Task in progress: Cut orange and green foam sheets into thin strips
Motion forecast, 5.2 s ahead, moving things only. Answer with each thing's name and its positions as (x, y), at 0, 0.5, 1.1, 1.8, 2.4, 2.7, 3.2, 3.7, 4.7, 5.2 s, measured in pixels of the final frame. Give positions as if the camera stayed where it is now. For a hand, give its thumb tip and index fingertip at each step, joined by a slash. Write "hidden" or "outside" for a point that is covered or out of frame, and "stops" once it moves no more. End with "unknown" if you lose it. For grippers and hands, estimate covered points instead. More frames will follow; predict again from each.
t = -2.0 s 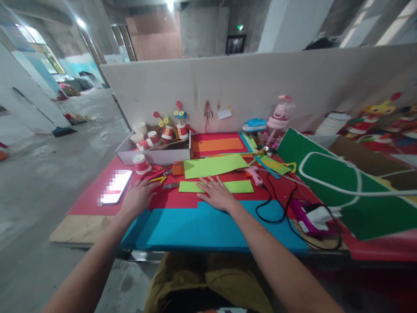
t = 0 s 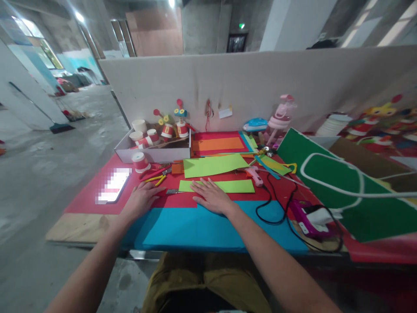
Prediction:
red utility knife: (162, 192) (167, 192) (167, 193) (172, 193) (176, 196) (176, 196) (184, 194) (176, 192) (180, 193) (182, 194)
light green foam strip: (216, 186) (211, 187) (212, 188) (212, 188) (211, 188) (211, 188) (212, 188) (202, 186) stops
left hand: (158, 193)/(165, 188) (162, 193)/(170, 187) (161, 194)/(168, 189) (167, 195)/(174, 189) (171, 196)/(177, 192) (174, 196)/(180, 192) (179, 195)/(185, 192) (171, 193)/(178, 190) (175, 195)/(181, 192) (179, 196)/(185, 191)
right hand: (193, 199)/(190, 185) (188, 198)/(186, 184) (201, 195)/(197, 185) (199, 192)/(194, 184) (212, 191)/(205, 185) (213, 191)/(206, 185) (213, 191)/(206, 184) (206, 188)/(198, 182) (214, 189)/(204, 184) (214, 189)/(204, 185)

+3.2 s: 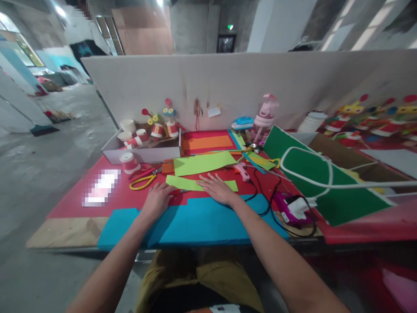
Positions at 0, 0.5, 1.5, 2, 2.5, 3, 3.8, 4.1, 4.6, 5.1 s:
red utility knife: (174, 193) (166, 192) (170, 192) (172, 193) (178, 192) (177, 193) (178, 192) (180, 193) (181, 193) (182, 190)
light green foam strip: (201, 185) (192, 184) stops
left hand: (169, 195)/(175, 191) (161, 192)/(168, 190) (165, 195)/(171, 191) (169, 195)/(175, 190) (173, 195)/(179, 190) (172, 195)/(179, 190) (173, 193)/(180, 190) (174, 193)/(182, 190) stops

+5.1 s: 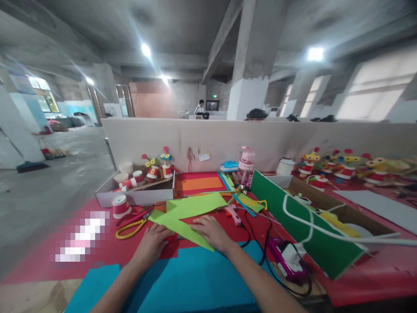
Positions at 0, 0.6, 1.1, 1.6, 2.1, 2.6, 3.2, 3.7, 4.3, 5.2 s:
red utility knife: (173, 237) (174, 241) (180, 243) (181, 245) (188, 246) (188, 257) (131, 221) stops
light green foam strip: (182, 229) (181, 229) (181, 229) (182, 230) (183, 229) (182, 230) (187, 232) (192, 232) (192, 232) (226, 226)
light green foam strip: hidden hidden hidden hidden hidden hidden hidden (177, 225) (176, 200) (193, 193)
left hand: (165, 239)/(175, 235) (166, 241)/(177, 238) (173, 243)/(182, 239) (175, 244)/(185, 241) (182, 247)/(190, 244) (179, 252)/(188, 250) (167, 224)/(175, 212) (175, 233)/(178, 222) (172, 201)/(171, 206) (171, 202)/(173, 200)
right hand: (197, 233)/(189, 229) (199, 233)/(191, 231) (200, 233)/(191, 231) (200, 233)/(191, 231) (199, 233)/(191, 231) (200, 232)/(192, 230) (187, 244)/(187, 224) (200, 192)/(198, 193) (202, 195)/(203, 196) (225, 202)/(224, 207)

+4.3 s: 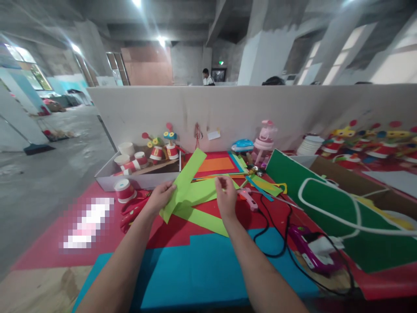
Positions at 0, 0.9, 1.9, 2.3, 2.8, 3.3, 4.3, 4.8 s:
light green foam strip: (202, 219) (245, 215) (206, 220) (195, 221) (194, 220) stops
light green foam strip: (184, 183) (202, 176) (201, 184) (204, 197) stops
left hand: (179, 186)/(178, 191) (179, 187)/(181, 185) (171, 199)/(171, 203) (183, 231)/(184, 231) (178, 219)/(177, 225) (178, 219)/(176, 225) (181, 219)/(178, 222) (181, 219)/(179, 221)
right hand: (215, 179)/(215, 180) (245, 188)/(242, 193) (194, 225)/(192, 223) (196, 231)/(195, 229) (207, 217)/(207, 219) (204, 218)/(207, 221) (202, 215)/(206, 214) (202, 215)/(207, 215)

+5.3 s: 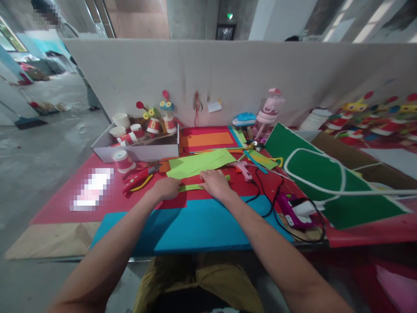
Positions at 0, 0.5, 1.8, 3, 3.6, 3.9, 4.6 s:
left hand: (178, 188)/(179, 189) (178, 187)/(178, 189) (182, 198)/(189, 192) (149, 208)/(161, 195) (151, 206)/(163, 193) (154, 197)/(162, 190) (184, 196)/(183, 195)
right hand: (199, 184)/(202, 179) (188, 206)/(186, 187) (190, 206)/(187, 188) (177, 205)/(176, 187) (198, 202)/(196, 184) (212, 191)/(213, 179) (195, 192)/(195, 192)

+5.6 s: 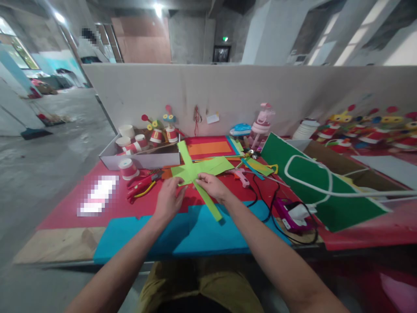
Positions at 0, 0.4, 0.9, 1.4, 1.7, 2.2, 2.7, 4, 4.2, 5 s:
light green foam strip: (197, 183) (193, 203) (192, 200) stops
left hand: (186, 186)/(186, 184) (183, 201)/(183, 202) (183, 207)/(183, 205) (181, 200)/(179, 205) (180, 198)/(178, 200) (180, 199)/(178, 201) (181, 197)/(179, 199) (180, 198)/(180, 203) (181, 197)/(180, 203) (191, 207)/(195, 202)
right hand: (191, 180)/(193, 183) (194, 195)/(194, 193) (194, 202)/(194, 202) (194, 199)/(197, 200) (195, 197)/(198, 198) (195, 197)/(199, 198) (195, 196)/(200, 198) (192, 197)/(198, 199) (193, 198)/(198, 199) (203, 194)/(206, 196)

